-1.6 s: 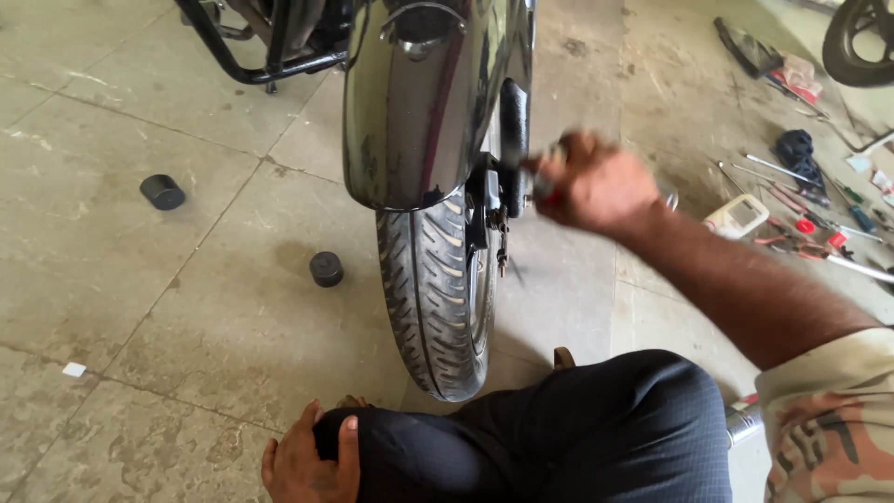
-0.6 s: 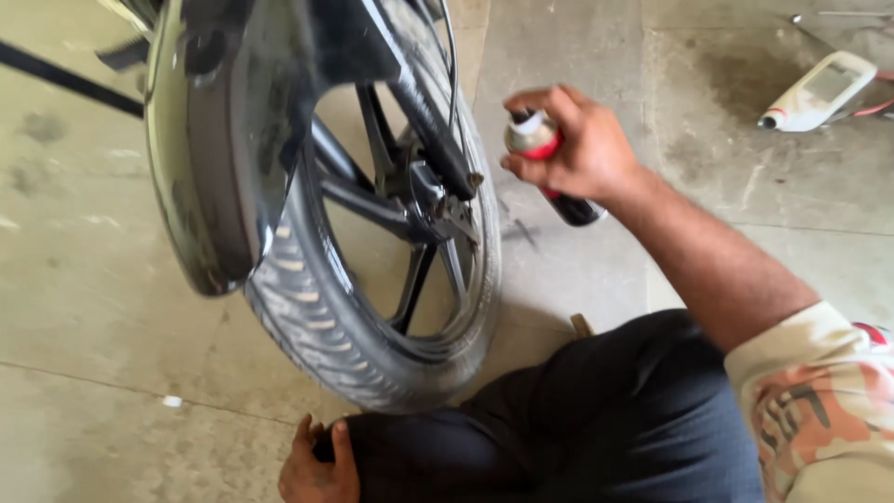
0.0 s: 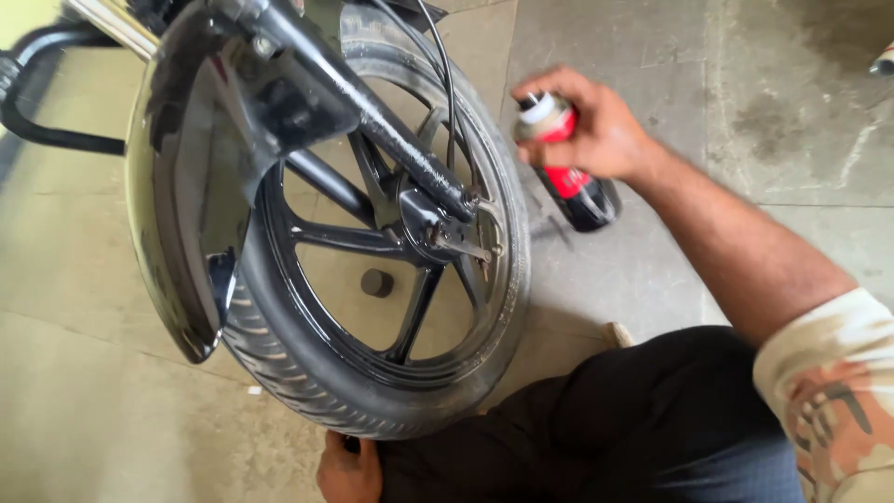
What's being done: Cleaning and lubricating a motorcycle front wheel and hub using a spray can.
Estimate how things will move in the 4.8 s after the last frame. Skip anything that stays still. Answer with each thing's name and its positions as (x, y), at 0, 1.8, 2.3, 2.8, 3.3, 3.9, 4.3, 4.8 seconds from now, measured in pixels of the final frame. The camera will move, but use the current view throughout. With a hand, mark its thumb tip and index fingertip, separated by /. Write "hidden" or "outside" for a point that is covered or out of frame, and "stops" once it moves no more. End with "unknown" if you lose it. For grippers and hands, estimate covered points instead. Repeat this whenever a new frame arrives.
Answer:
red and black spray can: (566, 170) (445, 56) (553, 148) (576, 194) (586, 218) (518, 179) (504, 208) (553, 253)
left hand: (367, 423)/(341, 422) (384, 464)/(367, 445) (383, 459)/(360, 437) (376, 460)/(357, 453) (376, 444)/(358, 443) (377, 451)/(357, 447) (378, 437)/(355, 435) (350, 441)/(321, 432)
right hand: (525, 162)/(521, 104) (360, 13)/(377, 12) (505, 175)/(477, 114) (542, 223)/(521, 176) (548, 239)/(535, 192) (494, 195)/(474, 150) (487, 226)/(461, 188) (507, 256)/(495, 196)

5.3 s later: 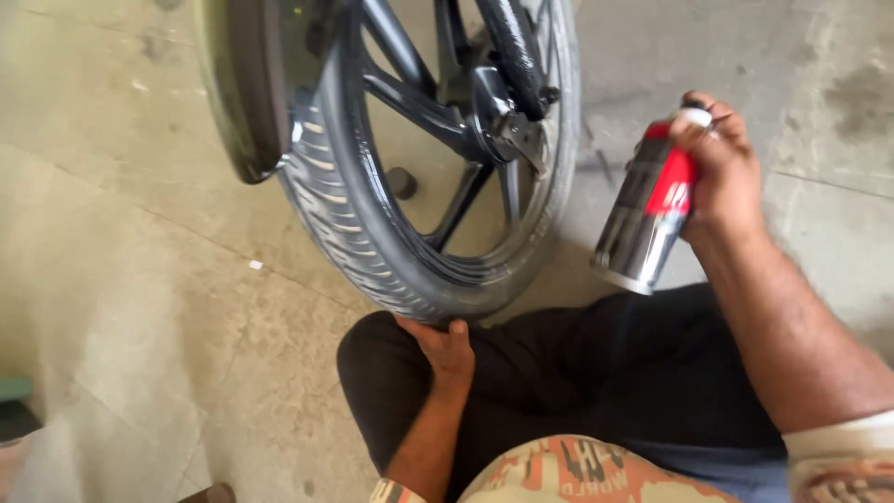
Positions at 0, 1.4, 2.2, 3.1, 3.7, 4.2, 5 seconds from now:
red and black spray can: (654, 203) (556, 245) (529, 250) (545, 278) (551, 279) (553, 272) (533, 271)
left hand: (461, 329)/(395, 303) (370, 325)/(308, 306) (364, 328)/(332, 320) (360, 327)/(329, 319) stops
right hand: (672, 137)/(685, 107) (522, 263)/(514, 190) (501, 281)/(490, 223) (543, 314)/(502, 275) (546, 313)/(508, 272) (547, 307)/(505, 271) (531, 302)/(497, 260)

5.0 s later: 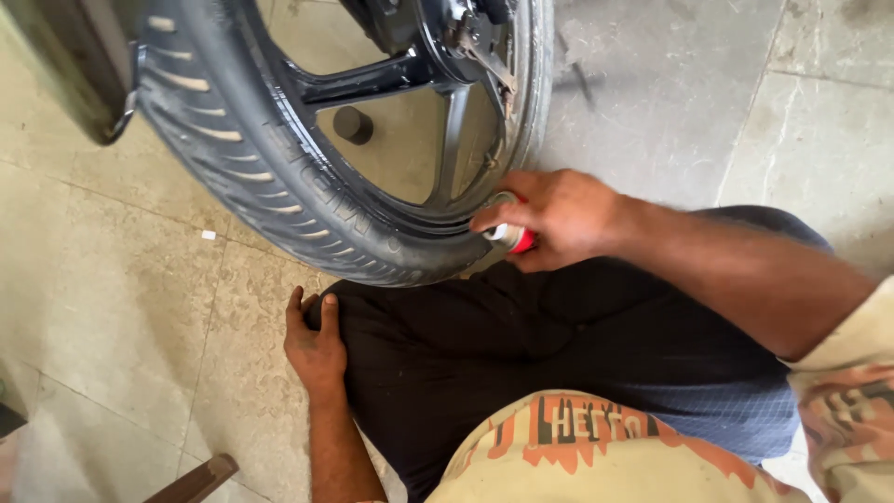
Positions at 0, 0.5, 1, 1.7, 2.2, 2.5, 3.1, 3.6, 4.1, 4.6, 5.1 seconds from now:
red and black spray can: (517, 226) (528, 199) (542, 191) (511, 220) (518, 218) (566, 142) (530, 132) (546, 137) (552, 163) (535, 171) (476, 178)
left hand: (330, 296)/(297, 287) (334, 293)/(308, 283) (349, 278)/(329, 287) (356, 276)/(339, 289) (355, 273)/(327, 283) (354, 272)/(328, 284) (364, 277)/(346, 297) (386, 293)/(318, 273) (472, 265)/(417, 240) (335, 201)/(265, 163) (419, 284)/(318, 256)
right hand: (515, 261)/(475, 217) (520, 221)/(485, 181) (528, 212)/(507, 162) (503, 238)/(472, 195) (503, 242)/(477, 193) (526, 167)/(522, 105) (510, 158)/(495, 100) (527, 165)/(514, 105) (532, 180)/(521, 117) (517, 189)/(509, 130) (465, 210)/(440, 168)

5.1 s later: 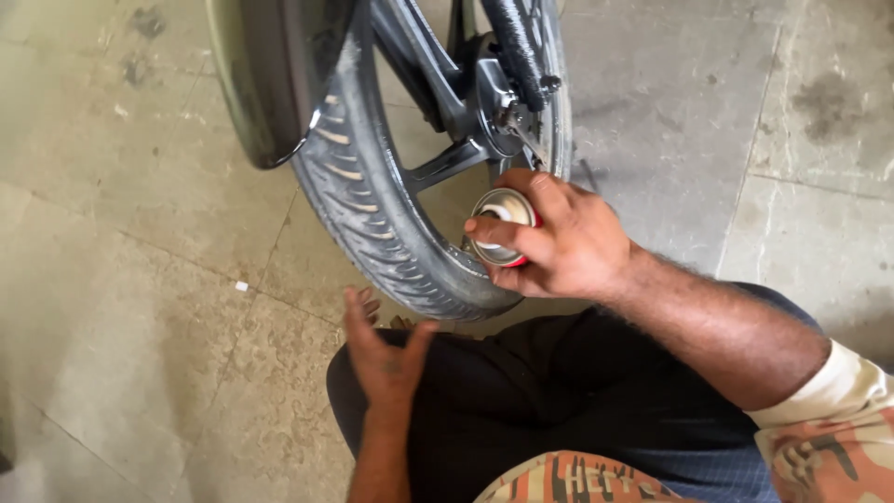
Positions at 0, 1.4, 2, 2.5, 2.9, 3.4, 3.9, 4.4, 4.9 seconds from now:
red and black spray can: (507, 231) (559, 194) (547, 203) (511, 146) (527, 152) (542, 202) (504, 126) (515, 134) (535, 194)
left hand: (439, 325)/(351, 289) (524, 292)/(459, 280) (430, 264)/(349, 230) (385, 278)/(372, 266) (378, 273)/(373, 265) (378, 274)/(373, 265) (379, 274)/(377, 269) (373, 273)/(374, 266) (370, 271)/(372, 265)
right hand: (493, 258)/(481, 218) (540, 221)/(537, 163) (531, 229)/(525, 176) (492, 169)/(496, 115) (487, 147)/(512, 77) (513, 221)/(524, 154) (462, 141)/(482, 57) (470, 154)/(486, 74) (506, 230)/(503, 166)

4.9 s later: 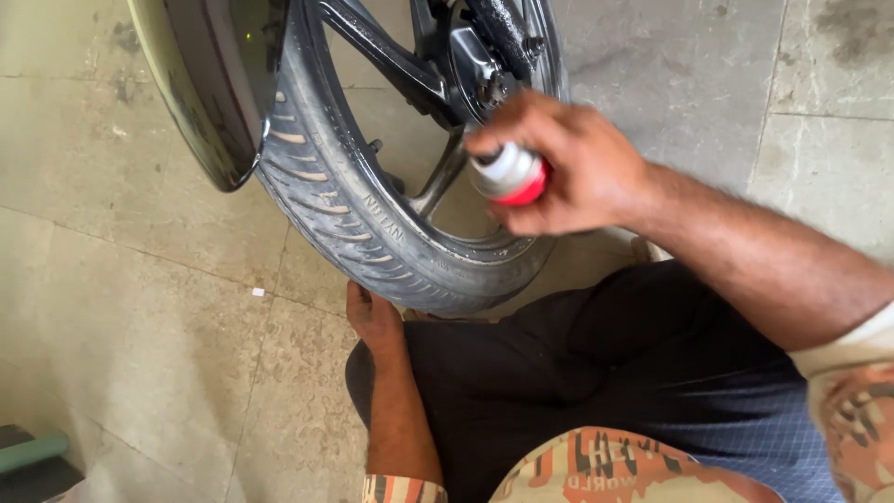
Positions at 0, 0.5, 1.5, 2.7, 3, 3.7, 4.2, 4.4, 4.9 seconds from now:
red and black spray can: (517, 179) (528, 233) (546, 251) (544, 177) (529, 205) (541, 192) (533, 203) (544, 175) (535, 163)
right hand: (492, 220)/(478, 154) (514, 263)/(490, 213) (541, 283)/(506, 236) (514, 204)/(518, 143) (505, 225)/(503, 171) (525, 222)/(515, 164) (523, 233)/(505, 177) (530, 206)/(521, 145) (516, 183)/(518, 127)

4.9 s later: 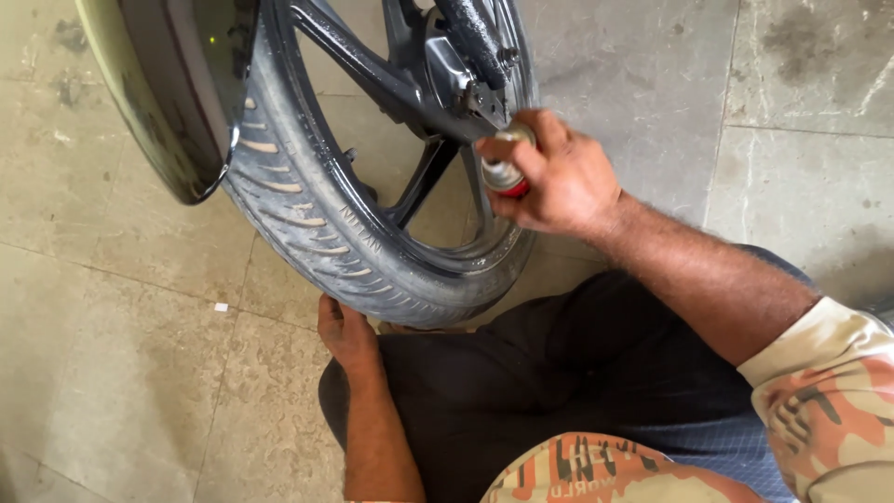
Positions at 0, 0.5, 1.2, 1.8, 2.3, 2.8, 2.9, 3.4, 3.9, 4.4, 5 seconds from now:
red and black spray can: (511, 170) (530, 191) (535, 176) (534, 187) (525, 182) (528, 239) (533, 250) (527, 206) (514, 242) (539, 174) (515, 175)
left hand: (346, 287)/(348, 280) (365, 312)/(345, 287) (502, 287)/(451, 277) (379, 253)/(292, 222) (377, 310)/(334, 288) (358, 303)/(332, 288) (352, 304)/(329, 289) (349, 307)/(328, 293) (408, 323)/(360, 297) (511, 278)/(466, 266) (389, 264)/(297, 233)
right hand: (493, 190)/(494, 136) (519, 221)/(505, 162) (521, 199)/(510, 140) (515, 206)/(505, 149) (515, 204)/(502, 148) (512, 249)/(504, 200) (515, 270)/(504, 221) (513, 233)/(501, 185) (505, 257)/(490, 214) (527, 200)/(517, 144) (505, 214)/(488, 155)

